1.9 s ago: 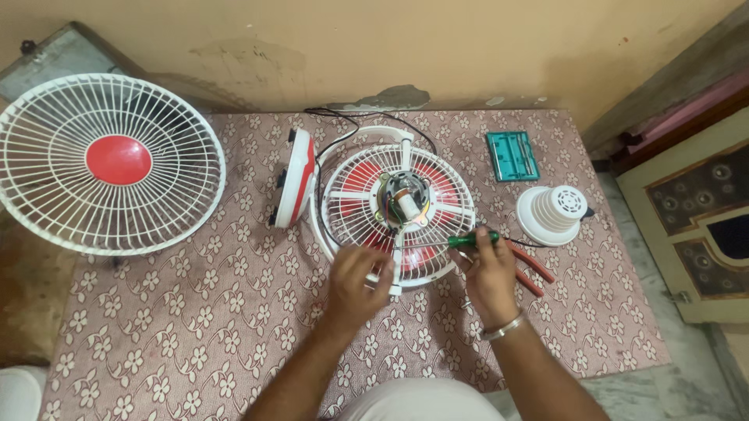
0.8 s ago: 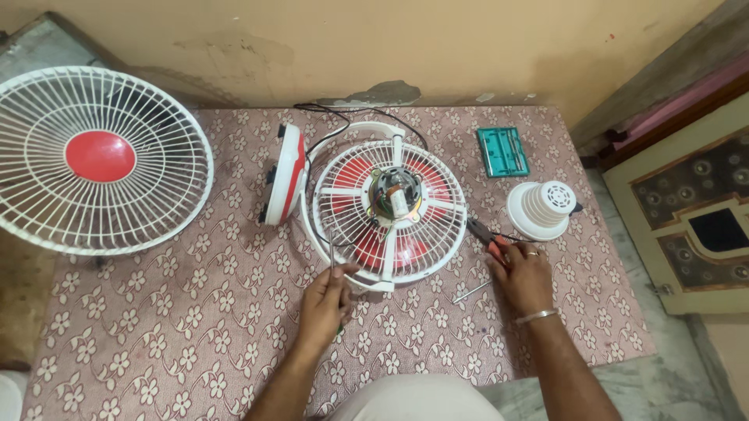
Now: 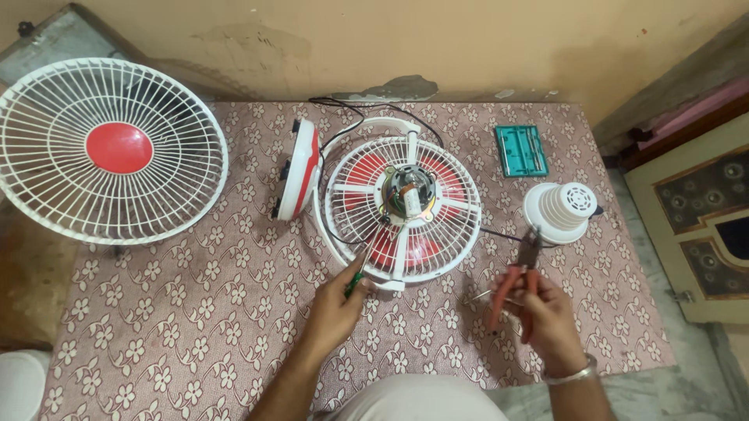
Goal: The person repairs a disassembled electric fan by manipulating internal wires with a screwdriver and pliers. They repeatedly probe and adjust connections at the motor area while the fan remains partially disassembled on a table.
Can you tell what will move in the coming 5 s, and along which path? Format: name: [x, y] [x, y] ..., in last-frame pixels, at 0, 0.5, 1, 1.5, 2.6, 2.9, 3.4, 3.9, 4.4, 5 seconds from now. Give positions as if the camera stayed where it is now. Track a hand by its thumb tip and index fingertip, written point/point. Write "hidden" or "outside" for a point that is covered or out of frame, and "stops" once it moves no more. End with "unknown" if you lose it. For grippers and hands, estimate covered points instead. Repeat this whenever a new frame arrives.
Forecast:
green-handled screwdriver: [358, 274] [376, 274] [375, 273] [375, 274] [381, 280] [386, 280] [381, 284] [384, 284] [385, 285] [414, 282]
red-handled pliers: [521, 277] [449, 287] [429, 289] [431, 288] [435, 299] [438, 298] [438, 295] [436, 295] [438, 297] [434, 304]
left hand: [366, 283]/[364, 251] [375, 287]/[379, 258] [374, 289]/[378, 259] [373, 289]/[379, 259] [380, 290]/[392, 284] [386, 287]/[396, 286] [374, 283]/[393, 283] [375, 289]/[399, 279] [380, 289]/[401, 285] [406, 286]/[426, 281]
right hand: [519, 289]/[508, 273] [453, 305]/[440, 296] [437, 300]/[426, 295] [441, 296]/[429, 293] [441, 306]/[426, 304] [443, 307]/[429, 303] [443, 305]/[430, 301] [441, 307]/[427, 301] stops

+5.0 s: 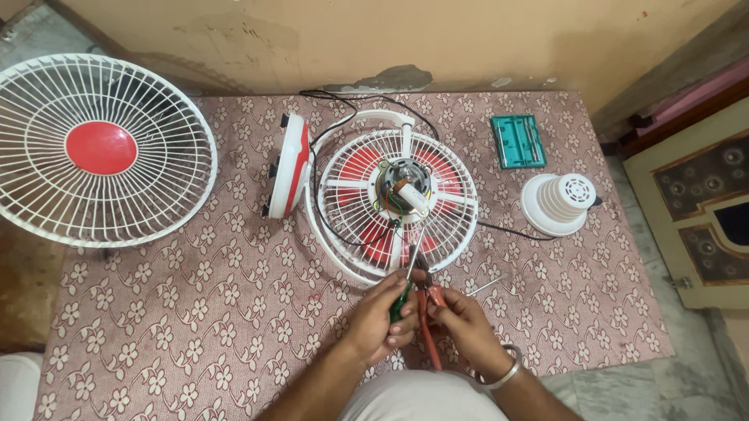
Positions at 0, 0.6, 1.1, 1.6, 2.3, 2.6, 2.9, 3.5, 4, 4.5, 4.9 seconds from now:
green-handled screwdriver: [408, 278] [410, 271] [383, 270] [381, 276] [381, 280] [380, 279] [381, 279] [380, 280] [377, 276] [383, 283] [382, 292]
red-handled pliers: [429, 301] [428, 303] [448, 282] [428, 290] [454, 257] [447, 255] [450, 250] [448, 253] [452, 262] [452, 276] [452, 281]
white cylindrical capacitor: [413, 198] [418, 206] [411, 213] [400, 233] [398, 237] [396, 238] [397, 241] [397, 240] [384, 254] [382, 265] [381, 262]
left hand: [401, 282]/[421, 277] [408, 278]/[422, 265] [386, 281]/[398, 269] [385, 285]/[396, 273] [383, 291]/[386, 274] [385, 290]/[386, 271] [384, 290]/[385, 271] [385, 291]/[387, 273] [381, 287]/[385, 268] [387, 296]/[395, 280] [389, 303]/[393, 284]
right hand: [435, 307]/[422, 298] [429, 311]/[418, 309] [446, 298]/[438, 287] [432, 304]/[421, 296] [458, 277]/[457, 257] [464, 270]/[453, 256] [460, 266]/[454, 250] [468, 268]/[455, 252] [454, 281]/[451, 261] [451, 296]/[450, 279] [451, 299]/[450, 287]

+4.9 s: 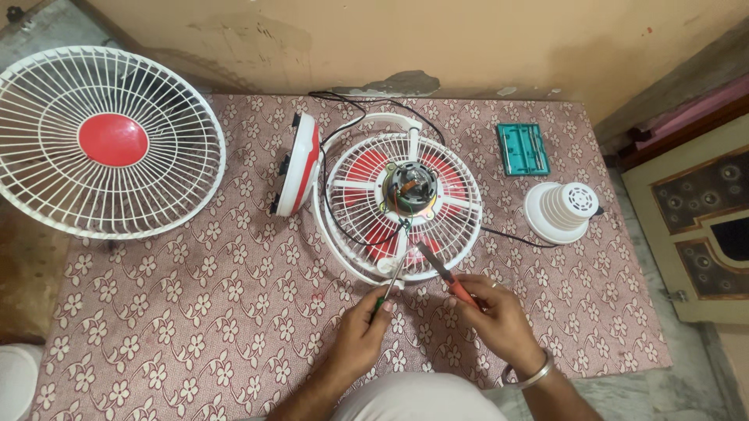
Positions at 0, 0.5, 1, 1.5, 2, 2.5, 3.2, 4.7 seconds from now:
green-handled screwdriver: [385, 295] [394, 299] [344, 274] [360, 276] [364, 278] [365, 279] [365, 276] [349, 260]
red-handled pliers: [455, 285] [462, 286] [464, 284] [443, 281] [429, 253] [442, 259] stops
white cylindrical capacitor: [387, 264] [387, 276] [366, 277] stops
left hand: [391, 306]/[396, 286] [396, 310]/[400, 289] [349, 285]/[348, 265] [362, 292]/[360, 278] [365, 294]/[364, 279] [367, 294]/[365, 278] [366, 291]/[365, 275] [353, 276]/[350, 257]
right hand: [454, 304]/[453, 291] [462, 302]/[452, 291] [463, 303]/[456, 290] [443, 300]/[437, 286] [432, 271]/[425, 260] [443, 272]/[443, 269] [439, 276]/[434, 277] [440, 275]/[441, 279]

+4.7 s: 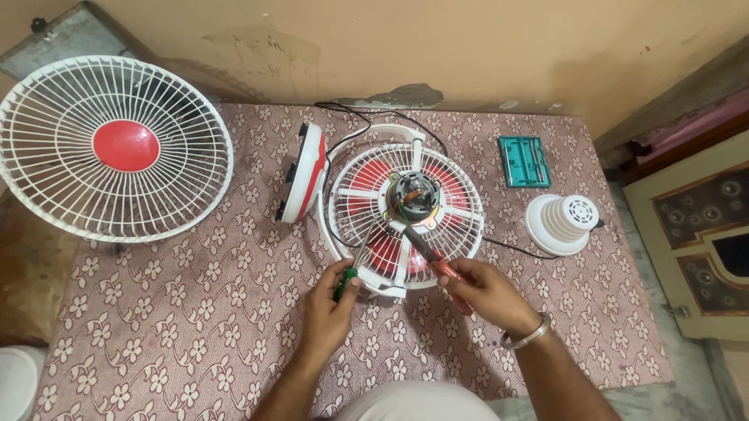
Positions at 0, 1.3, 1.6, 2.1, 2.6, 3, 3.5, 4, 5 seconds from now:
green-handled screwdriver: [352, 267] [345, 266] [317, 268] [337, 272] [347, 286] [345, 288] [344, 292] [341, 294] [370, 298]
red-handled pliers: [441, 267] [390, 250] [394, 289] [440, 297] [437, 296] [426, 285] [420, 278] [421, 278] [427, 274]
left hand: [357, 282]/[353, 263] [349, 282]/[346, 262] [326, 283]/[319, 263] [336, 288]/[334, 266] [346, 301]/[346, 278] [344, 305]/[344, 284] [341, 310]/[339, 289] [339, 311]/[338, 290] [371, 313]/[370, 298]
right hand: [443, 282]/[443, 286] [392, 263]/[396, 265] [403, 304]/[401, 307] [444, 311]/[434, 313] [441, 309]/[439, 317] [428, 299]/[429, 304] [421, 291]/[423, 294] [423, 288]/[424, 291] [429, 287]/[424, 288]

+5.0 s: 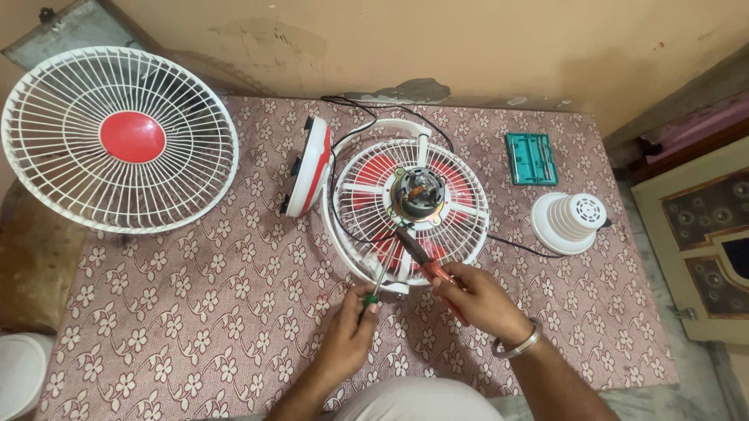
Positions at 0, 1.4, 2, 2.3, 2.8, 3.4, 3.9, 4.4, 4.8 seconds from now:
green-handled screwdriver: [374, 292] [381, 289] [382, 291] [383, 292] [378, 290] [377, 295] [382, 297] [386, 308] [348, 292]
red-handled pliers: [432, 269] [436, 271] [457, 234] [431, 194] [426, 141] [397, 159] [453, 180] [489, 227] [458, 292]
black electrical wire: [336, 216] [334, 215] [345, 204] [345, 198] [339, 183] [338, 194] [339, 205] stops
left hand: [376, 306]/[375, 292] [378, 312]/[372, 297] [383, 311]/[375, 291] [384, 309]/[377, 290] [377, 310]/[372, 287] [378, 310]/[373, 288] [380, 313]/[378, 290] [383, 326]/[387, 304] [350, 305]/[350, 282]
right hand: [434, 282]/[429, 283] [439, 281]/[437, 288] [462, 244]/[447, 244] [433, 205]/[429, 216] [418, 141]/[434, 144] [400, 162]/[407, 175] [467, 180]/[447, 179] [512, 236]/[474, 241] [473, 294]/[457, 294]

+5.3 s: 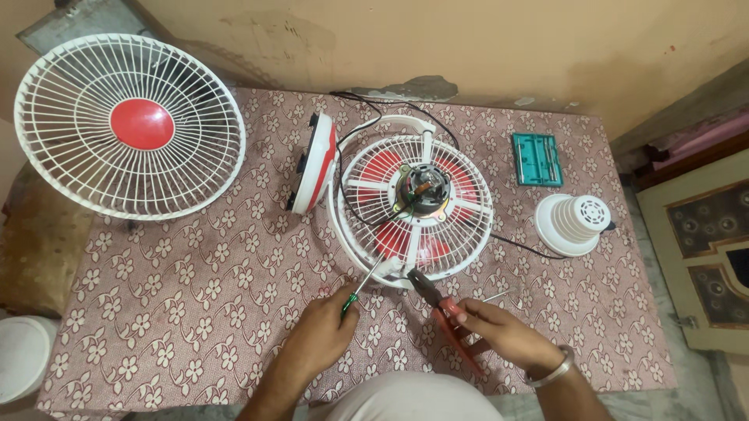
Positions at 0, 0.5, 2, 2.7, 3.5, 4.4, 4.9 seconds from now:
green-handled screwdriver: [356, 291] [357, 296] [359, 291] [371, 302] [361, 294] [360, 290] [356, 283]
red-handled pliers: [445, 311] [438, 304] [444, 304] [439, 298] [446, 297] [441, 296] [494, 276]
white cylindrical capacitor: [389, 267] [389, 267] [389, 267] [389, 267] [389, 267] [393, 270] [466, 234]
left hand: [356, 308]/[360, 283] [354, 310]/[359, 287] [356, 306]/[361, 284] [367, 316]/[369, 296] [358, 308]/[360, 289] [357, 305]/[359, 284] [356, 296]/[355, 275]
right hand: [459, 310]/[445, 316] [457, 303]/[440, 306] [468, 304]/[442, 303] [464, 296]/[433, 305] [451, 310]/[448, 309] [448, 309]/[444, 309] [506, 291]/[489, 276]

